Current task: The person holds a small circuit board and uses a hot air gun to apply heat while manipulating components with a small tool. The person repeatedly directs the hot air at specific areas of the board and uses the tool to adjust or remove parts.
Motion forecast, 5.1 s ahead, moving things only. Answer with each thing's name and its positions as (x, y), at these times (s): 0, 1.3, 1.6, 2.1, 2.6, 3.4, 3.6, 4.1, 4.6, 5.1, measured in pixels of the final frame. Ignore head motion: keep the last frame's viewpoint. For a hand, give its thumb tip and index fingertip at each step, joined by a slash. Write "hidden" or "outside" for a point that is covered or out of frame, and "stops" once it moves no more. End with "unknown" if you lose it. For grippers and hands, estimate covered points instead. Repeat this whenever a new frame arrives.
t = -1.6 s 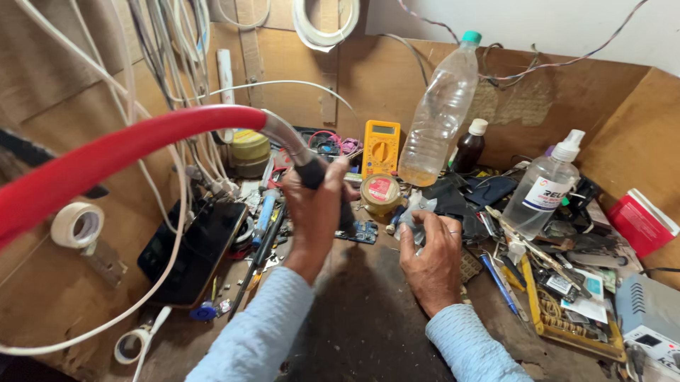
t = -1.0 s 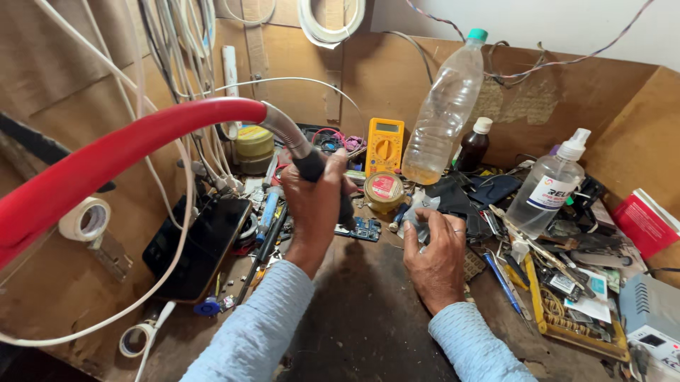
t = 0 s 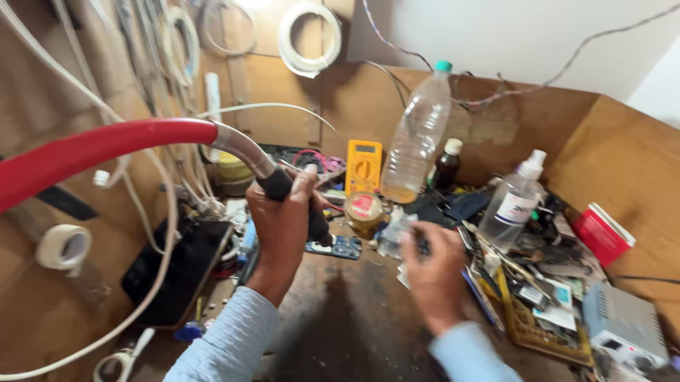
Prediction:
hot air gun with red hose: (278, 185) (280, 221) (230, 200) (201, 212) (213, 217) (207, 221) (207, 224) (205, 228) (212, 231) (218, 238)
small yellow and blue spool: hidden hidden (299, 240) (299, 240) (299, 240) hidden hidden hidden (285, 236) (282, 237)
left hand: (311, 169)/(308, 188) (310, 199)/(313, 217) (266, 179)/(265, 198) (240, 190)/(237, 213) (247, 196)/(244, 216) (238, 202)/(236, 221) (236, 203)/(236, 223) (235, 210)/(233, 226) (241, 213)/(238, 228) (244, 219)/(244, 236)
right hand: (404, 236)/(411, 230) (338, 318)/(342, 309) (289, 319)/(297, 313) (234, 303)/(241, 303) (306, 265)/(311, 263) (300, 239)/(300, 240) (302, 243)/(298, 238) (299, 240)/(311, 231) (286, 235)/(291, 225) (282, 240)/(277, 232)

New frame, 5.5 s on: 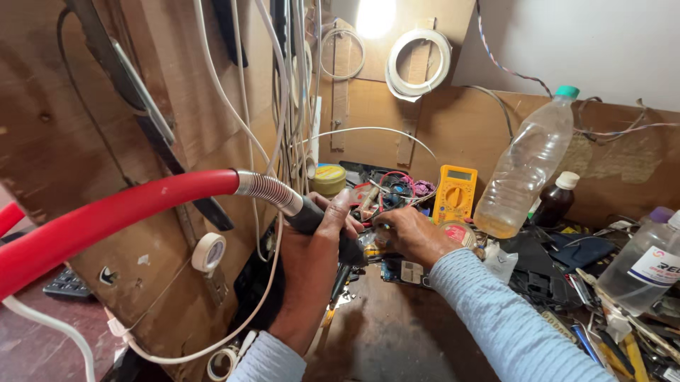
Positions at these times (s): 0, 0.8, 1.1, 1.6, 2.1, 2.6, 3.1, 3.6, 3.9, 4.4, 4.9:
hot air gun with red hose: (307, 216) (312, 232) (304, 235) (331, 240) (386, 235) (395, 233) (406, 232) (405, 233) (409, 235) (409, 234) (414, 230)
black tweezers: (399, 249) (399, 249) (399, 249) (540, 298) (509, 325) (495, 306) (491, 315) (494, 321) stops
left hand: (345, 197)/(341, 219) (351, 209)/(346, 234) (344, 214)/(340, 239) (369, 218)/(370, 243) (426, 220)/(421, 243) (429, 221)/(425, 242) (438, 222)/(434, 240) (441, 225)/(435, 244) (444, 225)/(438, 245) (443, 224)/(438, 244) (443, 222)/(441, 239)
right hand: (375, 233)/(372, 221) (414, 254)/(404, 253) (407, 265)/(407, 258) (502, 272)/(503, 264) (488, 313)/(494, 313) (465, 301)/(463, 292) (462, 303)/(459, 296) (464, 307)/(462, 300) stops

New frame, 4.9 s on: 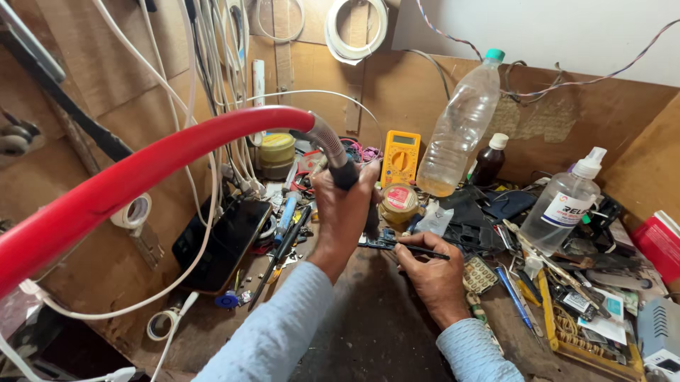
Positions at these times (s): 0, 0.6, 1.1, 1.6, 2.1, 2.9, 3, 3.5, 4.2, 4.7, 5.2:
hot air gun with red hose: (344, 173) (339, 175) (337, 171) (334, 169) (340, 168) (332, 171) (331, 168) (339, 169) (342, 170) stops

